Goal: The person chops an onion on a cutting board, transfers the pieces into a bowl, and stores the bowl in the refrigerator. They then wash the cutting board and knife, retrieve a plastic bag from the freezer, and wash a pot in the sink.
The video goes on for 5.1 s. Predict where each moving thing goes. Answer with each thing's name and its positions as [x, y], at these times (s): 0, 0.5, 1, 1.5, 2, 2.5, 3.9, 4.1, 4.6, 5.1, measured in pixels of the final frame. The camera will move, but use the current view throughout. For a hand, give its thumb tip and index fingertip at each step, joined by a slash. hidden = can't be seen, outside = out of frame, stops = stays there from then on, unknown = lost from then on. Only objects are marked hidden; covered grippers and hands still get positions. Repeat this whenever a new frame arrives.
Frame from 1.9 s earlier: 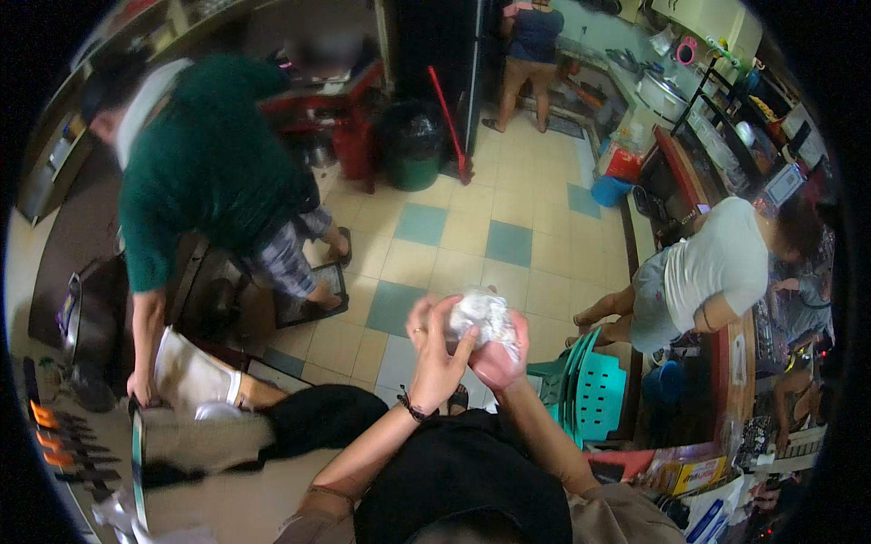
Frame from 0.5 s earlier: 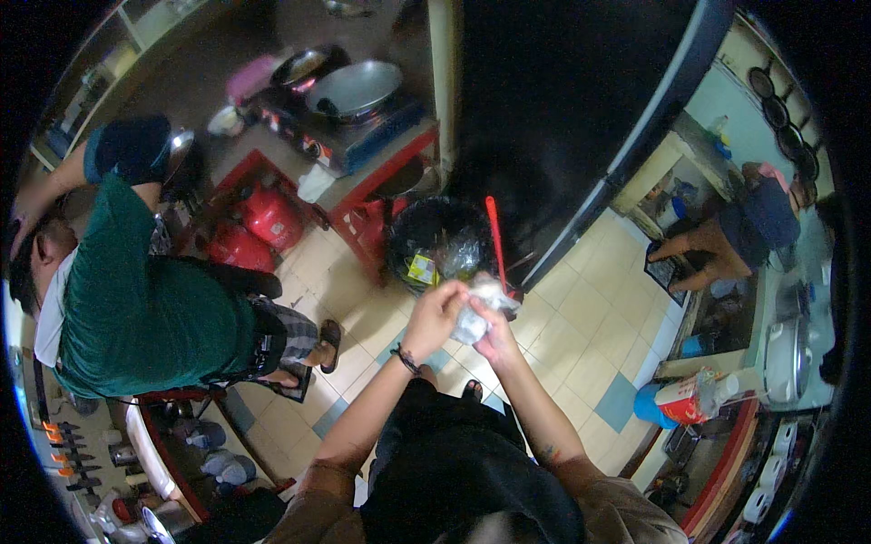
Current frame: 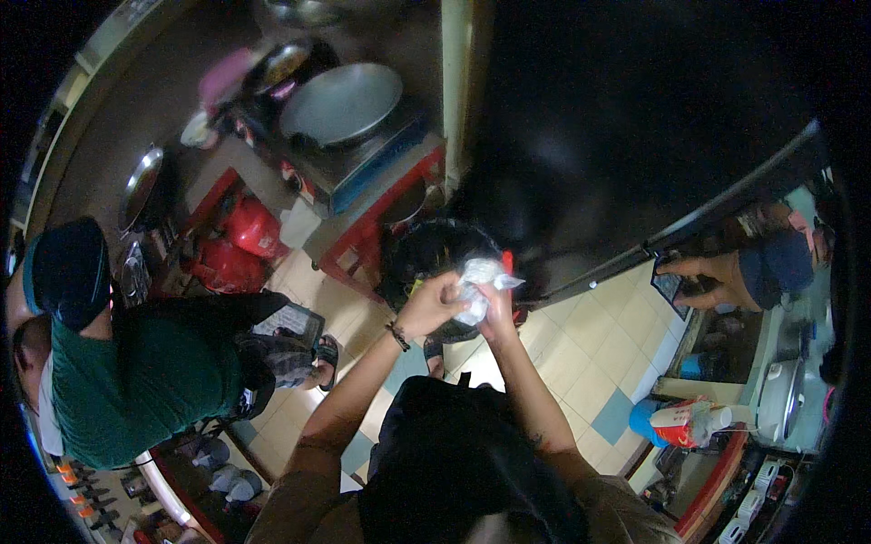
clear plastic bag: [479, 288] [469, 241] [490, 271] [488, 305] [494, 301] [482, 317] [453, 252] [423, 251] [398, 237] [426, 174]
single pale meat piece: hidden hidden hidden hidden hidden hidden [508, 163] [448, 100] [337, 88] [336, 64]
clump of pale meat pieces: hidden hidden hidden hidden hidden hidden [432, 248] [405, 245] [387, 233] [425, 175]
left hand: [469, 302]/[460, 293] [459, 260]/[471, 260] [489, 302]/[497, 299] [478, 344]/[483, 341] [507, 316]/[503, 267] [482, 331]/[486, 293] [440, 265]/[422, 235] [415, 262]/[409, 243] [395, 245]/[379, 229] [415, 188]/[398, 171]
right hand: [478, 279]/[476, 267] [491, 242]/[479, 221] [492, 285]/[487, 253] [498, 317]/[484, 281] [503, 313]/[497, 271] [506, 309]/[505, 304] [491, 201]/[478, 198] [444, 131]/[439, 126] [353, 99]/[360, 93] [428, 188]/[428, 180]

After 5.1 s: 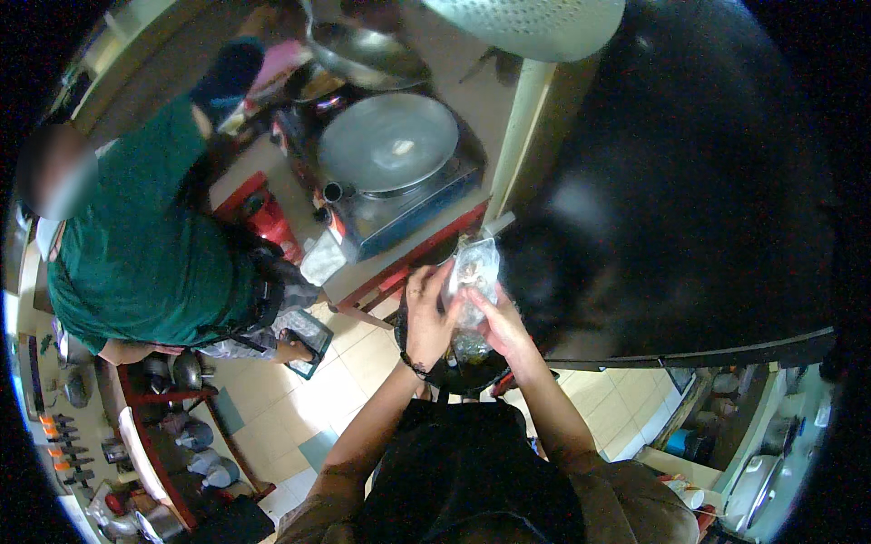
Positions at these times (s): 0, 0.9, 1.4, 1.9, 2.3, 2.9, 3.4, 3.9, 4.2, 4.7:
clear plastic bag: [474, 276] [488, 289] [494, 309] [506, 304] [506, 307] [480, 304] [422, 193] [374, 135] [387, 139] [393, 209]
clump of pale meat pieces: [472, 276] [486, 303] [498, 320] [509, 320] [526, 322] [521, 310] [443, 151] [418, 143] [407, 140] [393, 137]
left hand: [459, 294]/[445, 270] [471, 296]/[460, 290] [477, 302]/[487, 297] [496, 306]/[499, 301] [496, 308]/[502, 298] [455, 301]/[461, 295] [390, 187]/[411, 174] [356, 126]/[366, 122] [364, 138]/[374, 135] [385, 206]/[397, 201]
right hand: [472, 292]/[473, 274] [492, 305]/[489, 285] [508, 328]/[497, 297] [526, 307]/[516, 294] [536, 313]/[527, 303] [509, 324]/[515, 293] [433, 162]/[432, 148] [387, 106]/[381, 102] [394, 104]/[398, 101] [387, 122]/[414, 106]

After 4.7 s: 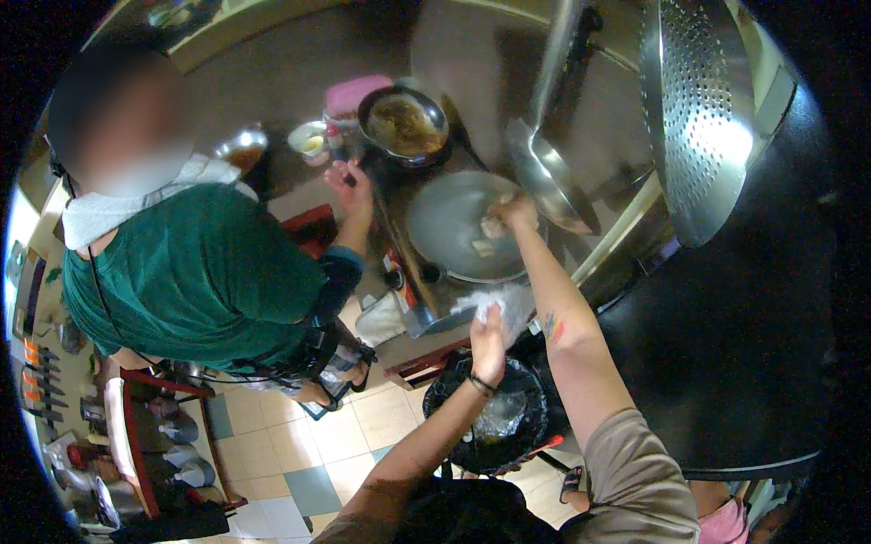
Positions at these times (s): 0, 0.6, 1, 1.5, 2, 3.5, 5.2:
clear plastic bag: [495, 307] [480, 392] [485, 414] hidden hidden hidden hidden
steel mug with handle: [93, 419] [93, 419] [93, 419] [93, 419] [93, 419] [114, 462] outside
left hand: [491, 303]/[500, 299] [493, 390]/[492, 389] [498, 421]/[488, 419] [376, 542]/[365, 543] outside [101, 491]/[102, 487] outside
right hand: [491, 206]/[517, 196] [537, 269]/[535, 263] [540, 430]/[537, 424] [449, 479]/[452, 481] outside [102, 465]/[112, 470] outside

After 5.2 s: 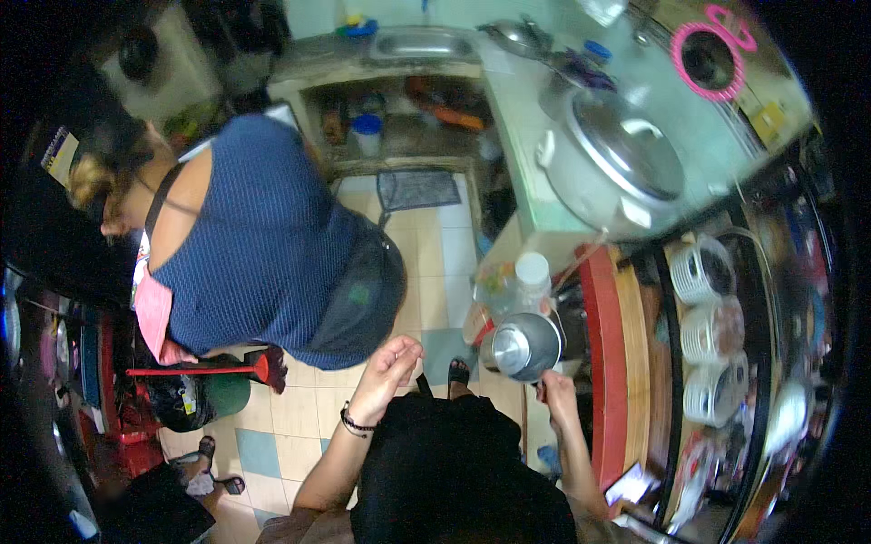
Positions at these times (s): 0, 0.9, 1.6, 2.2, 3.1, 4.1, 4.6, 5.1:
steel mug with handle: [524, 345] [442, 41] [431, 23] [418, 36] [419, 34] [417, 24] stops
left hand: [417, 344]/[420, 356] [383, 129]/[381, 126] [395, 15]/[394, 13] [445, 4]/outside outside outside outside outside
right hand: [541, 370]/[537, 386] [462, 48]/[461, 59] [441, 26]/[442, 33] [430, 34]/[429, 38] [432, 32]/[436, 37] [427, 24]/[433, 28] stops

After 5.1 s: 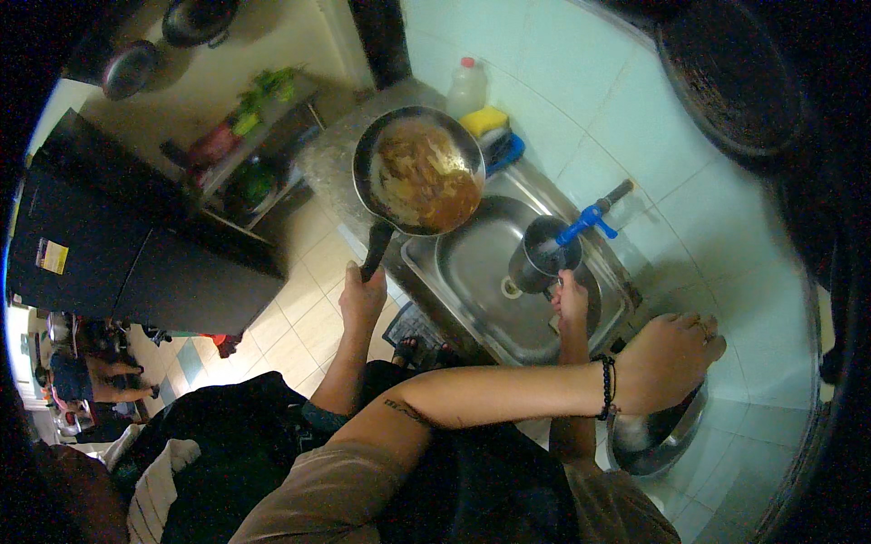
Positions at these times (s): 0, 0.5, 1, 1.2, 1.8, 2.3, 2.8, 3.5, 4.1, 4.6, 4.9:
steel mug with handle: [546, 253] [547, 255] [544, 253] [542, 253] [536, 242] [540, 254] [547, 262] [547, 261] [551, 270] [552, 271] [561, 316]
dirty frying pan with black handle: [418, 171] [418, 171] [418, 171] [418, 171] [418, 171] [411, 149] [416, 157] stops
left hand: [693, 373]/[707, 348] [693, 379]/[705, 355] [689, 368]/[706, 340] [685, 359]/[701, 329] [605, 245]/[607, 222] [393, 215]/[378, 207] [607, 214]/[619, 212] [620, 228]/[618, 225] [618, 229]/[616, 227] [510, 205]/[523, 191] [393, 242]/[389, 241]
right hand: [562, 270]/[558, 289] [564, 269]/[561, 289] [564, 265]/[561, 286] [562, 266]/[559, 286] [566, 262]/[560, 279] [554, 268]/[553, 278] [555, 271]/[546, 280] [555, 269]/[543, 279] [559, 280]/[548, 292] [557, 291]/[547, 299] [565, 342]/[548, 344]

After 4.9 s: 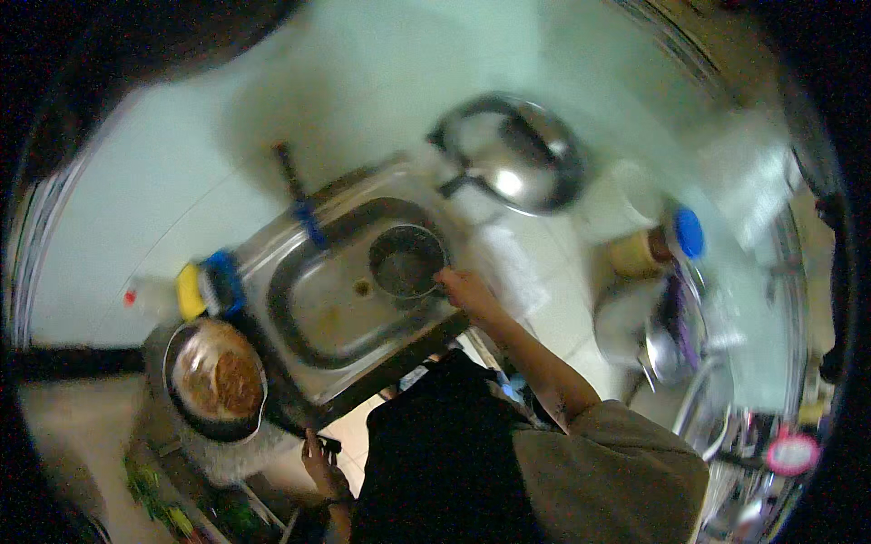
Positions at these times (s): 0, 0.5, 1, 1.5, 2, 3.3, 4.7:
steel mug with handle: [407, 262] [579, 269] [587, 272] [586, 280] stops
dirty frying pan with black handle: [216, 379] [216, 381] [219, 391] [257, 429] [264, 424] [355, 284] [359, 297]
small pale scouring pad: [402, 244] [402, 244] [402, 244] [398, 245] [279, 268] [231, 266] [231, 266]
left hand: [308, 433]/[307, 434] [283, 415]/[292, 418] [284, 456]/[289, 465] [324, 510]/[336, 525] [316, 520]/[315, 528] [323, 384]/[308, 383] [326, 380]/[317, 387]
right hand: [440, 273]/[436, 288] [604, 289]/[593, 299] [575, 291]/[591, 290] [384, 256]/[395, 241] [275, 268]/[279, 271] [332, 248]/[329, 243] [318, 269]/[310, 265]

